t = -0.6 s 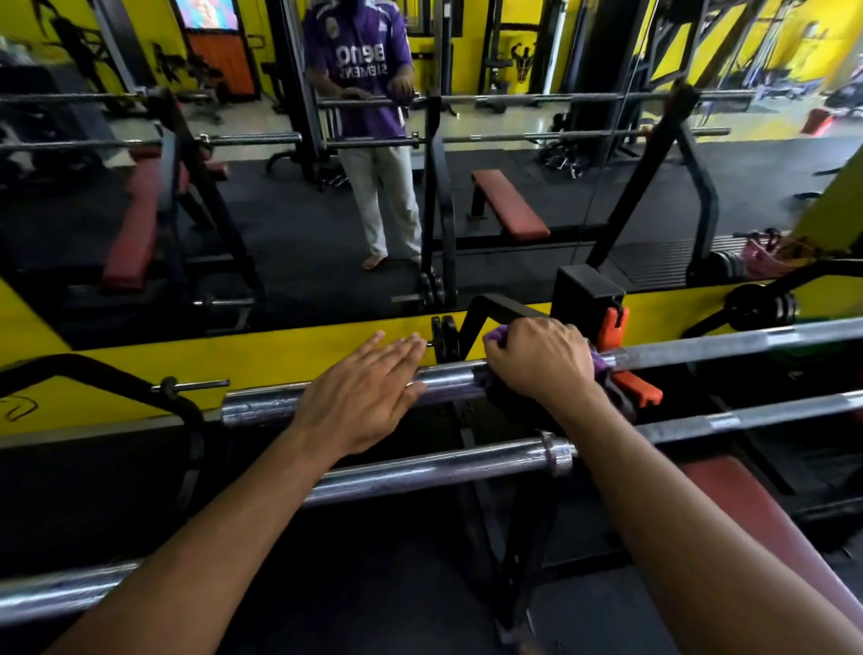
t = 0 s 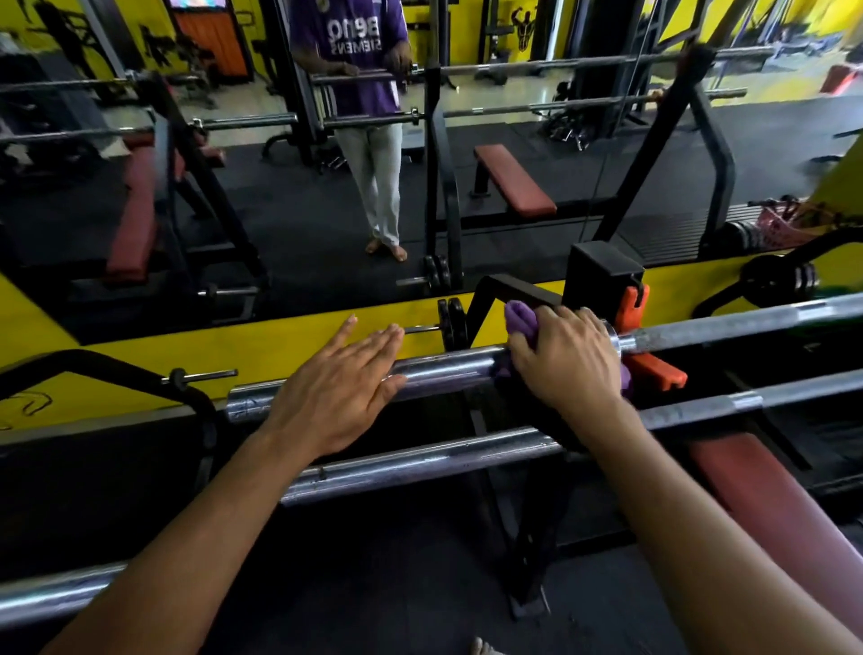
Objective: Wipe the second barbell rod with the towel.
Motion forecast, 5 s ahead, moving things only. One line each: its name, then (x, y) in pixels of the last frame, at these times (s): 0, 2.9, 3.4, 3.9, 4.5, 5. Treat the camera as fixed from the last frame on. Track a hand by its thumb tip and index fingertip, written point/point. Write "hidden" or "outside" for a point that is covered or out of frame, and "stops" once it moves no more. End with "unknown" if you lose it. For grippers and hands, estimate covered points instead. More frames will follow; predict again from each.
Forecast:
purple and black towel: (546, 362) hidden hidden (423, 415) (430, 358) (339, 381)

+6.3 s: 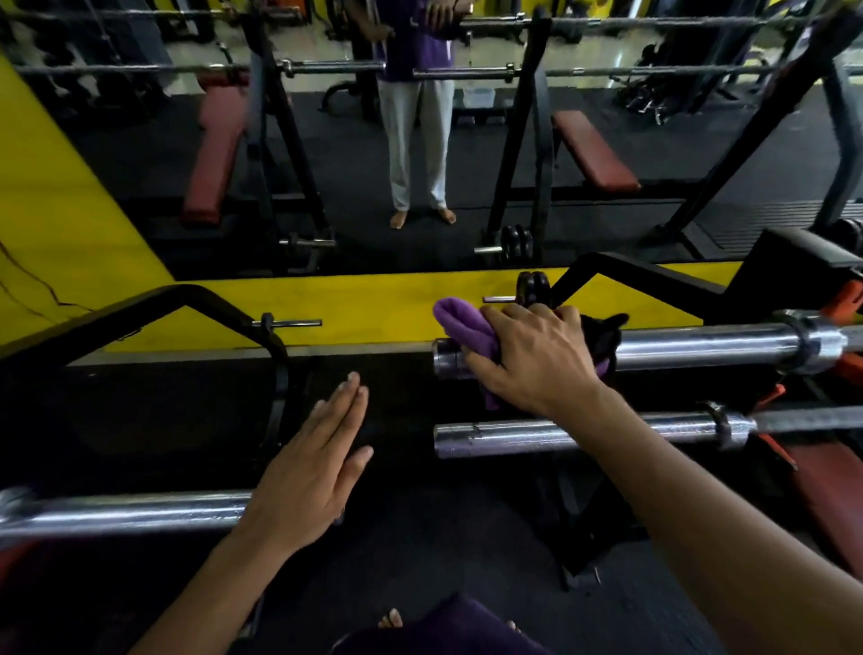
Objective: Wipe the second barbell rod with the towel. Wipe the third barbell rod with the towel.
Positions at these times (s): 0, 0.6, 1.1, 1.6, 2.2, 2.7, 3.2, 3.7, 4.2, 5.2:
purple and black towel: (519, 344) (482, 383) (661, 412) (709, 361) (652, 361) (424, 368) (462, 370) (551, 394) (702, 361) outside
left hand: (368, 454)/(359, 392) (354, 470)/(342, 419) (449, 384)/(462, 337) (453, 355)/(474, 336) (525, 343)/(564, 335) (586, 329)/(626, 332) (586, 325)/(628, 336) (571, 303)/(622, 296) (454, 326)/(496, 318) outside
right hand: (460, 351)/(483, 328) (469, 444)/(444, 397) (705, 397)/(672, 382) (776, 369)/(737, 339) (705, 361)/(646, 336) (499, 370)/(462, 339) (522, 372)/(491, 345) (614, 367)/(592, 351) (789, 367)/(736, 351) outside

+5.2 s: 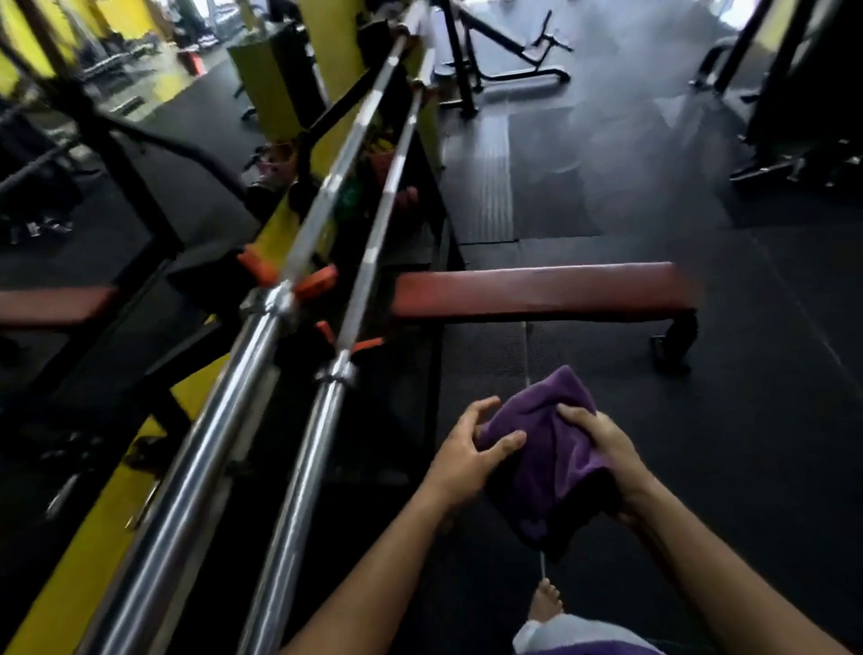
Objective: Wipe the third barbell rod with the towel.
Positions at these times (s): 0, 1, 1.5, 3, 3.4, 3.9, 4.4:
purple and black towel: (546, 456) (804, 236) outside (623, 36) (558, 37) (499, 28) (441, 44)
left hand: (532, 434)/(515, 410) (795, 217)/(805, 207) outside (600, 29)/(588, 21) (531, 57)/(516, 53) (453, 55)/(435, 42) (430, 58)/(413, 67)
right hand: (562, 407)/(547, 413) (802, 234)/(804, 221) outside (615, 13)/(606, 29) (548, 15)/(544, 30) (487, 12)/(488, 14) (432, 32)/(435, 35)

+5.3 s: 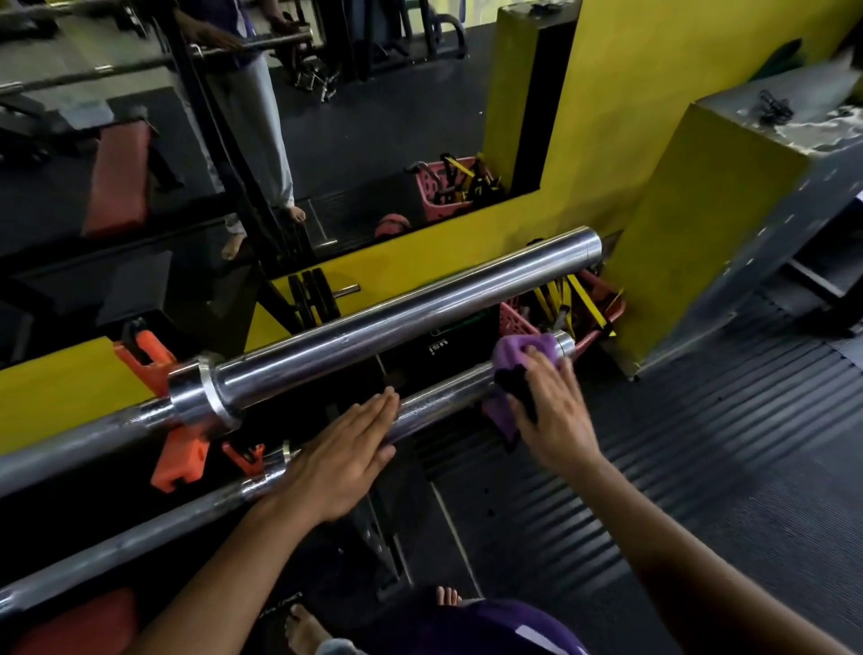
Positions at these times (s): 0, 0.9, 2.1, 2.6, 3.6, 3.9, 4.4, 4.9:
purple and black towel: (516, 381) (559, 358) (417, 390) (436, 425) (388, 434) (355, 457) (389, 446) (359, 431)
left hand: (391, 446)/(391, 389) (393, 448)/(394, 390) (307, 480)/(298, 427) (305, 485)/(296, 429) (264, 526)/(255, 468) (274, 529)/(263, 470) stops
right hand: (511, 396)/(515, 359) (537, 323)/(550, 313) (398, 427)/(399, 396) (376, 390)/(392, 368) (358, 388)/(372, 372) (280, 426)/(314, 418) (346, 402)/(370, 393) (358, 461)/(357, 421)

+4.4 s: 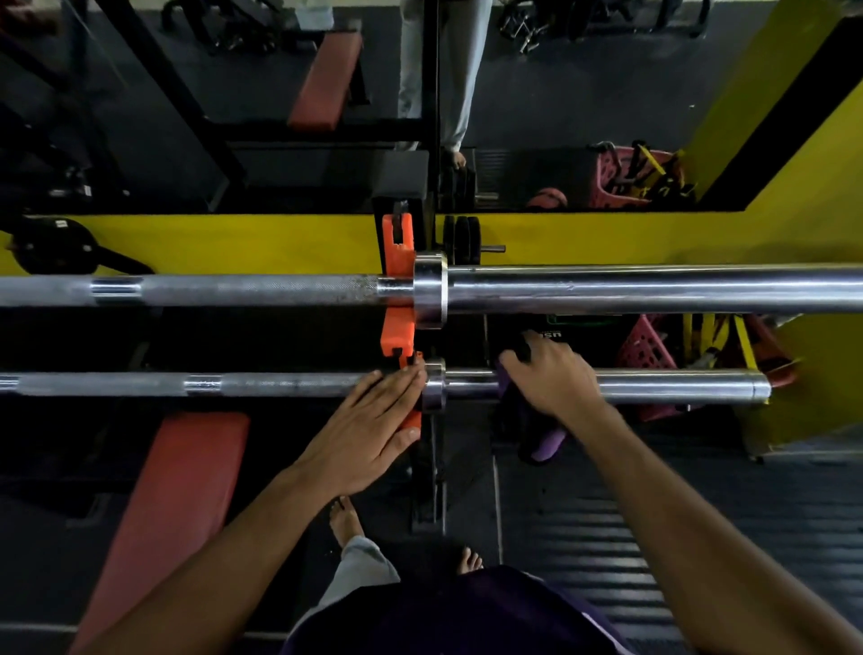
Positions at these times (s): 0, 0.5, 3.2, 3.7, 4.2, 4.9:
purple and black towel: (530, 405) (511, 379) hidden hidden (617, 445) (638, 406)
right hand: (509, 349)/(527, 350) (502, 405)/(512, 370) unknown

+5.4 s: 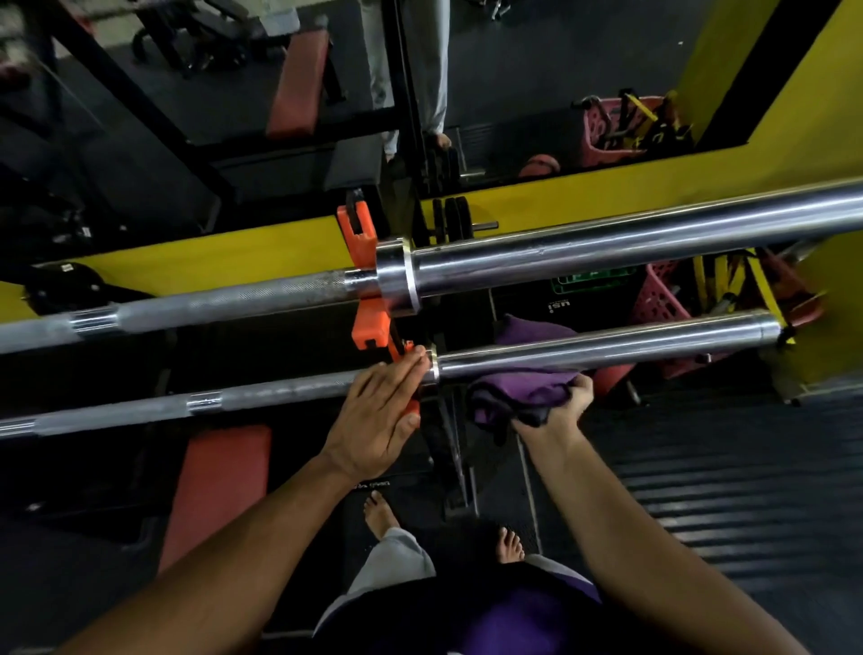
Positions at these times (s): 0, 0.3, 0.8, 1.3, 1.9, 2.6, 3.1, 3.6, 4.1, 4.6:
purple and black towel: (523, 378) (493, 420) (483, 402) (513, 401) (421, 397) (459, 485) (450, 477) (439, 467) (385, 388) (371, 409)
left hand: (417, 403)/(420, 357) (416, 402)/(418, 356) (416, 405)/(419, 358) (413, 419)/(420, 364) (261, 418)/(272, 371) (256, 411)/(269, 364) (264, 413)/(274, 365) (268, 416)/(277, 368) (257, 426)/(271, 372) (183, 421)/(195, 367)
right hand: (557, 355)/(529, 343) (518, 362)/(481, 379) (521, 383)/(485, 381) (546, 377)/(524, 381) (395, 357)/(421, 342) (458, 425)/(457, 430) unknown

